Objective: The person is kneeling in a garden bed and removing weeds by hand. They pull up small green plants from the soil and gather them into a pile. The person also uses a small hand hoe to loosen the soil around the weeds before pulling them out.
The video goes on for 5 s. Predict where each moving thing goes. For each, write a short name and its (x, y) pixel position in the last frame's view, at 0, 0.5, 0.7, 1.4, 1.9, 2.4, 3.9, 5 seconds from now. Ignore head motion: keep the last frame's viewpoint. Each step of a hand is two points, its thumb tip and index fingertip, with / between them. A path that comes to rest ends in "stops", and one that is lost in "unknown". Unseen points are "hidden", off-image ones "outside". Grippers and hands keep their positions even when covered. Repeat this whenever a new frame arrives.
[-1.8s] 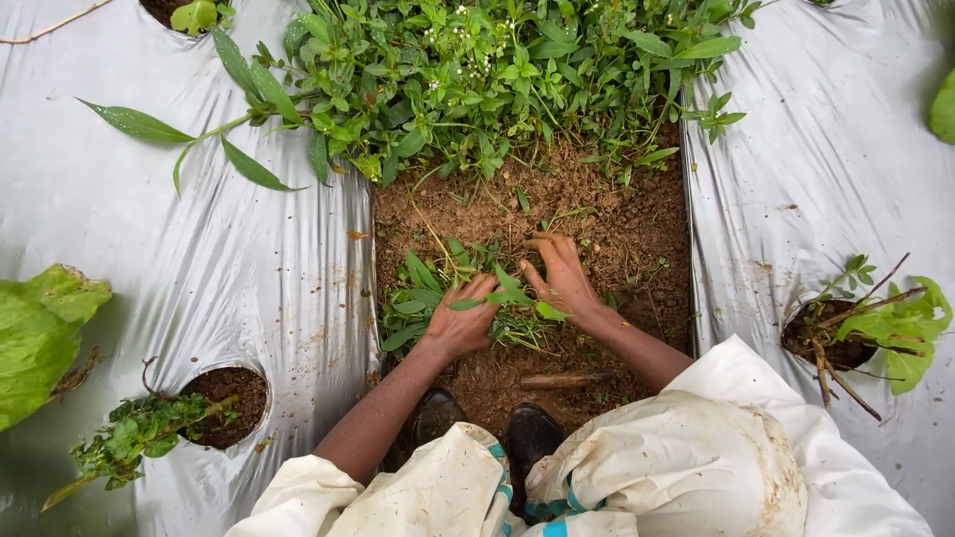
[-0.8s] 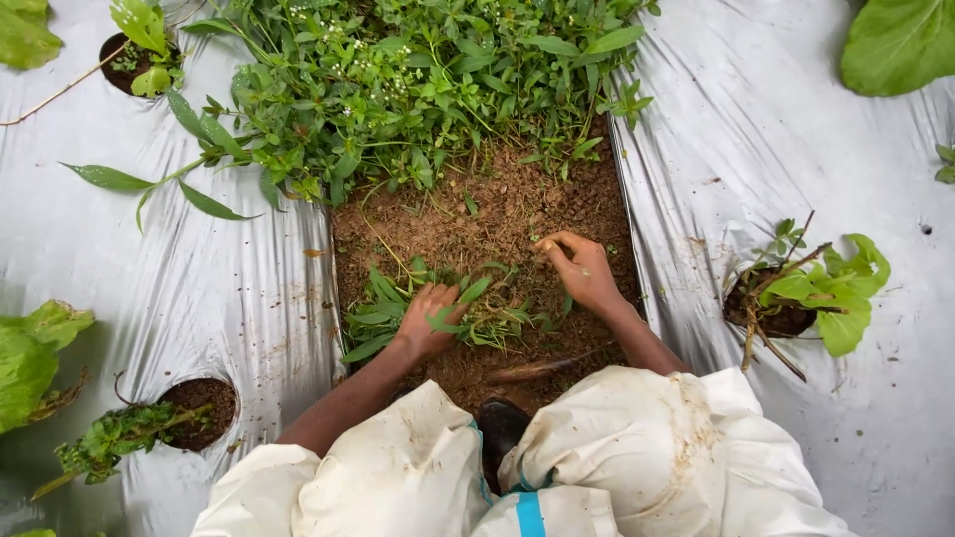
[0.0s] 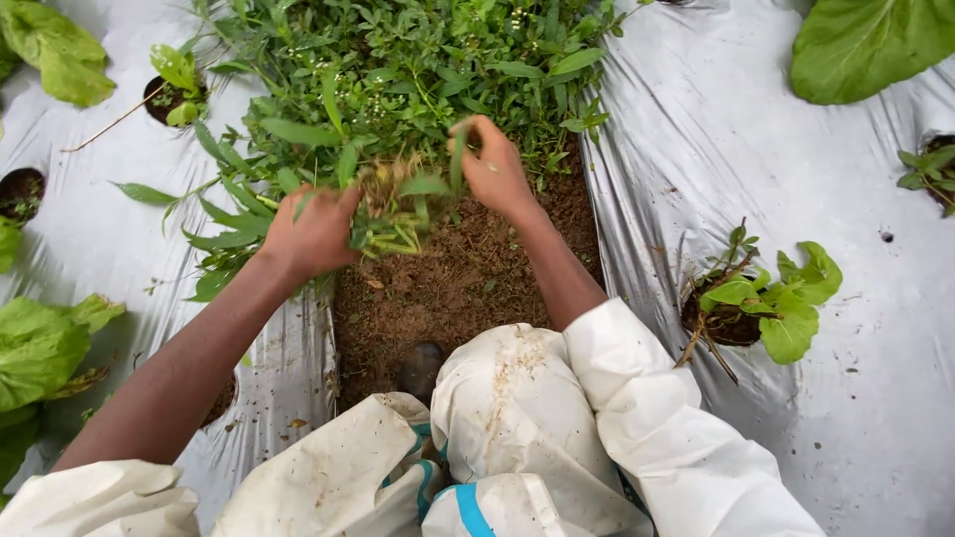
bunch of mixed green weeds: (331, 212) (382, 261) (384, 265) (418, 245) (419, 247) (414, 256) stops
light green leafy weed: hidden hidden hidden (393, 64) (393, 64) (393, 64) (396, 75) (355, 8)
left hand: (353, 254)/(348, 205) (429, 252)/(424, 252) (436, 275)/(431, 272) (446, 248)/(452, 251) (444, 253)/(464, 245) (433, 264)/(460, 248) (441, 287)/(464, 244) (428, 272)/(465, 238)
right hand: (453, 141)/(453, 133) (465, 0)/(465, 7) (453, 46)/(449, 52) (471, 143)/(475, 136) (477, 227)/(475, 223) (454, 173)/(471, 147) (457, 150)/(464, 171) (541, 164)/(526, 193)

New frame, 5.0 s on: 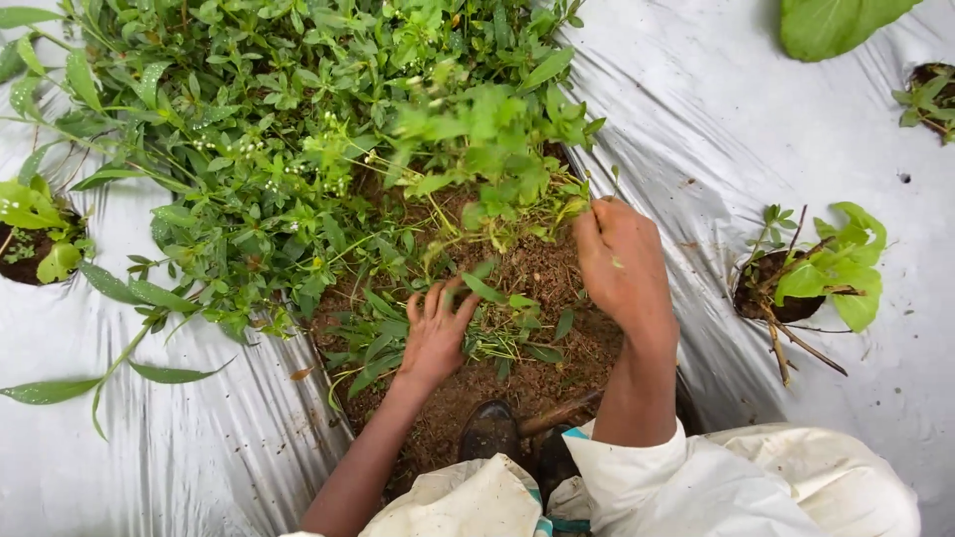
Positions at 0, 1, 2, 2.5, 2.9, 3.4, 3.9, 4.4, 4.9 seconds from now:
light green leafy weed: (485, 161) (474, 344) (472, 267) (594, 300) hidden hidden hidden hidden hidden
trailing weed with small leaf clusters: (573, 128) (573, 128) (573, 128) (573, 128) (573, 128) (573, 128) (527, 141) (525, 140) (545, 137)
left hand: (448, 342)/(479, 293) (472, 281)/(483, 256) (460, 205)/(477, 204) (514, 292)/(527, 256) (507, 397)/(530, 295) (480, 367)/(504, 302) (477, 358)/(503, 295) (473, 352)/(499, 300) (474, 351)/(498, 304)
right hand: (590, 212)/(575, 245) (496, 278)/(500, 301) (491, 266)/(494, 291) (576, 244)/(580, 229) (546, 261)/(551, 246) (518, 194)/(539, 164) (494, 165)/(514, 156) (517, 164)/(515, 159) (535, 156)/(523, 167)

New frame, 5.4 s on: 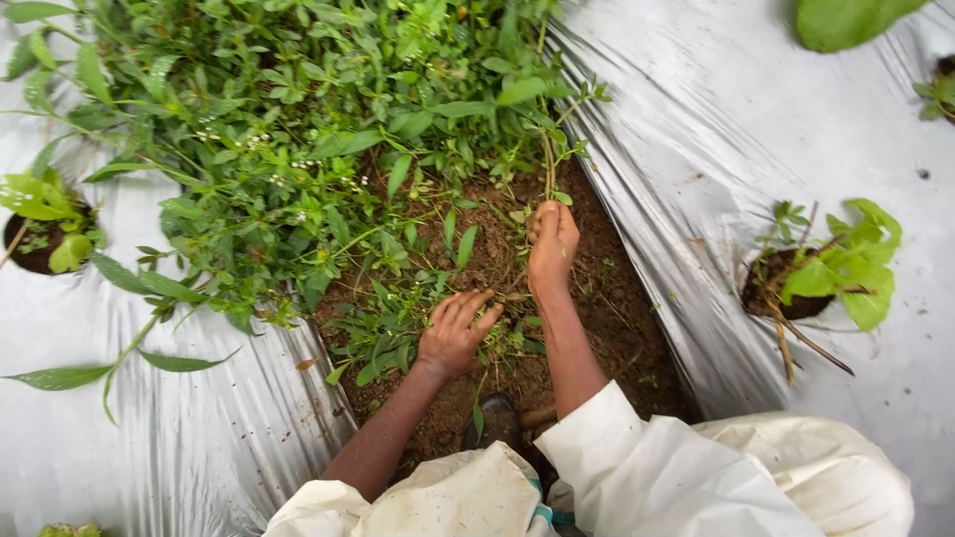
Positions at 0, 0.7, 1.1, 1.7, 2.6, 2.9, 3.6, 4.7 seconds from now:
trailing weed with small leaf clusters: (554, 149) (500, 201) hidden hidden hidden hidden hidden hidden
weed with long narrow leaves: hidden hidden hidden hidden hidden hidden (375, 202) (385, 225)
left hand: (477, 349)/(501, 305) (478, 350)/(498, 297) (466, 344)/(493, 310) (470, 334)/(480, 293) (474, 333)/(477, 273) (490, 332)/(464, 286) (501, 352)/(473, 288) (507, 344)/(473, 292)
right hand: (550, 205)/(539, 220) (503, 274)/(498, 270) (501, 209)/(486, 200) (489, 295)/(481, 300) (493, 265)/(481, 261) (453, 275)/(443, 268) (448, 225)/(432, 192) (498, 259)/(492, 268)

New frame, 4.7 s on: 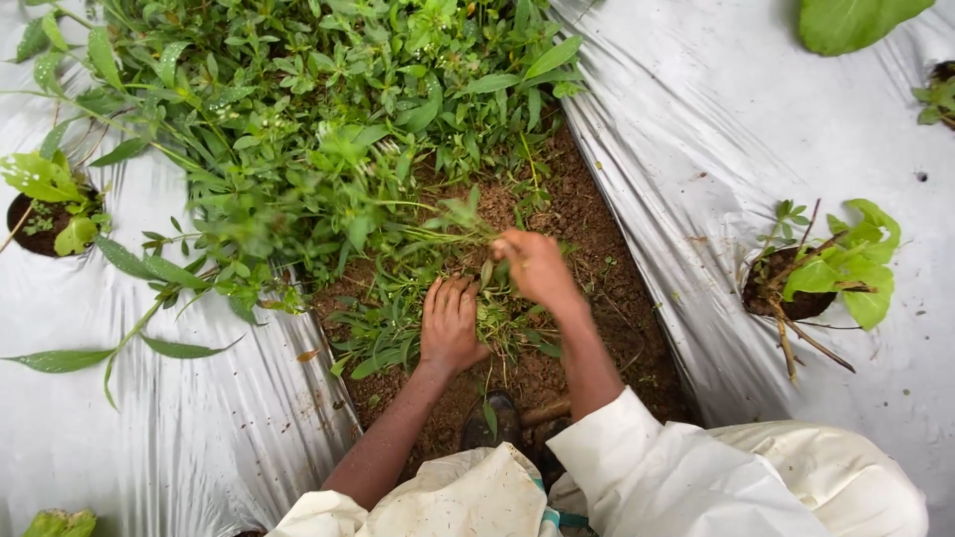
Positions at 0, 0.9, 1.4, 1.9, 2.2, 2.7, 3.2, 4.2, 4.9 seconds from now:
bunch of mixed green weeds: (433, 316) (455, 316) (455, 316) (455, 316) (455, 316) (449, 320) (457, 328) stops
weed with long narrow leaves: (391, 216) (470, 174) (481, 198) (350, 267) (406, 267) hidden hidden hidden hidden
branching weed with long yellowish stem: hidden hidden hidden hidden (461, 200) (515, 130) (453, 183) (472, 212) (490, 221)
left hand: (508, 340)/(475, 287) (516, 273)/(515, 227) (462, 188)/(461, 180) (332, 212)/(335, 220) (423, 246)/(393, 250) (518, 330)/(486, 305) (450, 305)/(454, 291) (455, 228)/(452, 222) (476, 243)/(480, 240)
right hand: (502, 253)/(495, 262) (538, 241)/(531, 248) (555, 208)/(531, 213) (486, 214)/(477, 184) (477, 198)/(472, 201) (598, 164)/(585, 152) (551, 192)/(533, 181) (515, 216)/(512, 212) (571, 185)/(569, 176)

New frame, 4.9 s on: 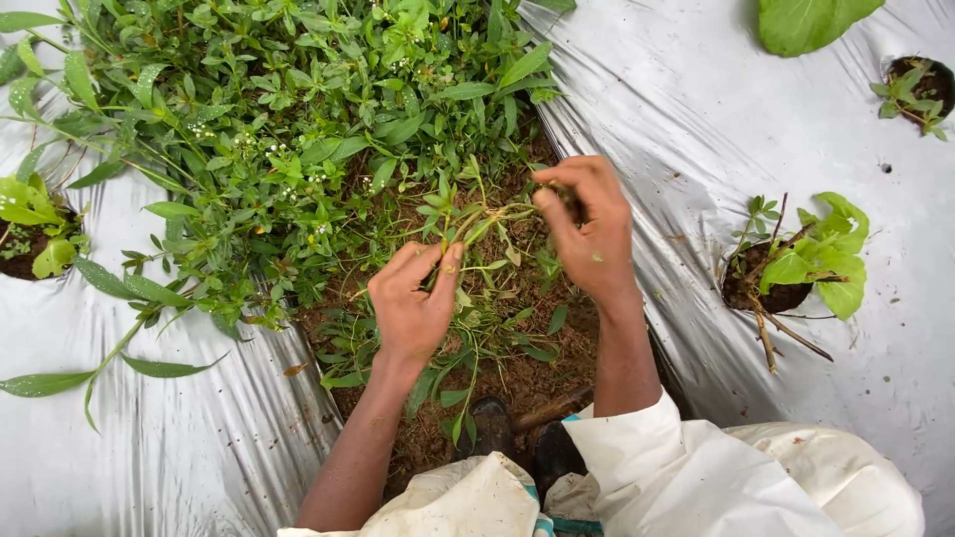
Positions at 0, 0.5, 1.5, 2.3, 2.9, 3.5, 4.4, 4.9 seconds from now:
branching weed with long yellowish stem: (467, 227) (444, 224) (394, 194) (345, 217) (359, 219) (401, 208) (354, 214) (326, 210)
left hand: (454, 249)/(458, 246) (434, 233)/(443, 239) (402, 215)/(422, 220) (373, 216)/(356, 252) (382, 222)/(371, 250) (453, 233)/(448, 213) (357, 224)/(381, 226) (343, 231)/(365, 230)
right hand: (544, 189)/(541, 180) (494, 219)/(484, 206) (484, 235)/(476, 231) (461, 260)/(453, 245) (452, 278)/(443, 286) (574, 206)/(554, 167) (454, 256)/(446, 258) (486, 231)/(476, 232)

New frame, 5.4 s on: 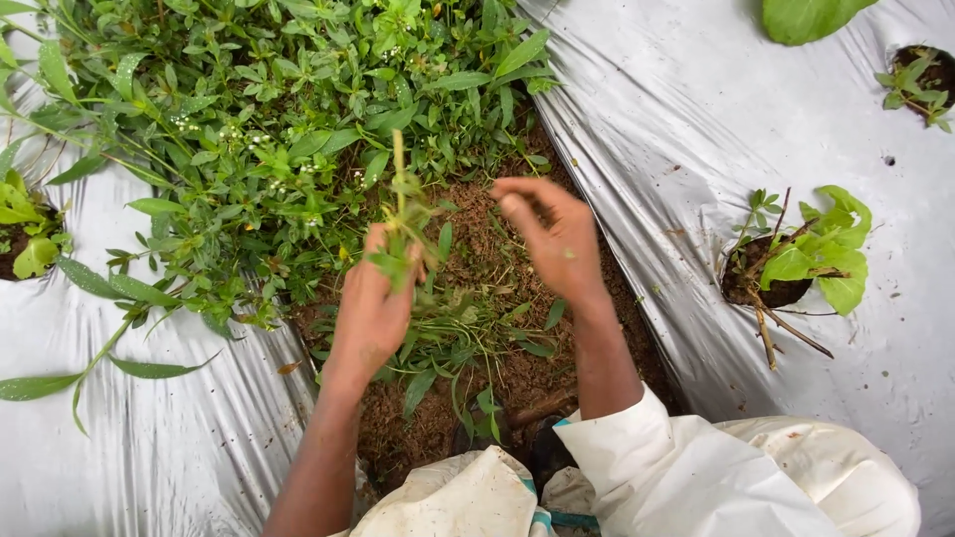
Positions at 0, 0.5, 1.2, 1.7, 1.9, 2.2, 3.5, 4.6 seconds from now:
bunch of mixed green weeds: (436, 331) (433, 324) (429, 320) (426, 338) stops
branching weed with long yellowish stem: (400, 227) (465, 323) hidden hidden hidden hidden hidden hidden
left hand: (413, 255)/(422, 254) (498, 401)/(471, 302) (452, 356)/(451, 288) (441, 350)/(454, 315) (438, 355)/(454, 321) (435, 347)/(455, 325) (435, 351)/(448, 312) (441, 359)/(455, 305)
right hand: (507, 200)/(494, 186) (495, 271)/(507, 228) (530, 242)/(530, 234) (487, 259)/(479, 256) (472, 256)/(464, 245) (476, 246)/(470, 243) (451, 299)/(443, 298) (500, 212)/(499, 213)

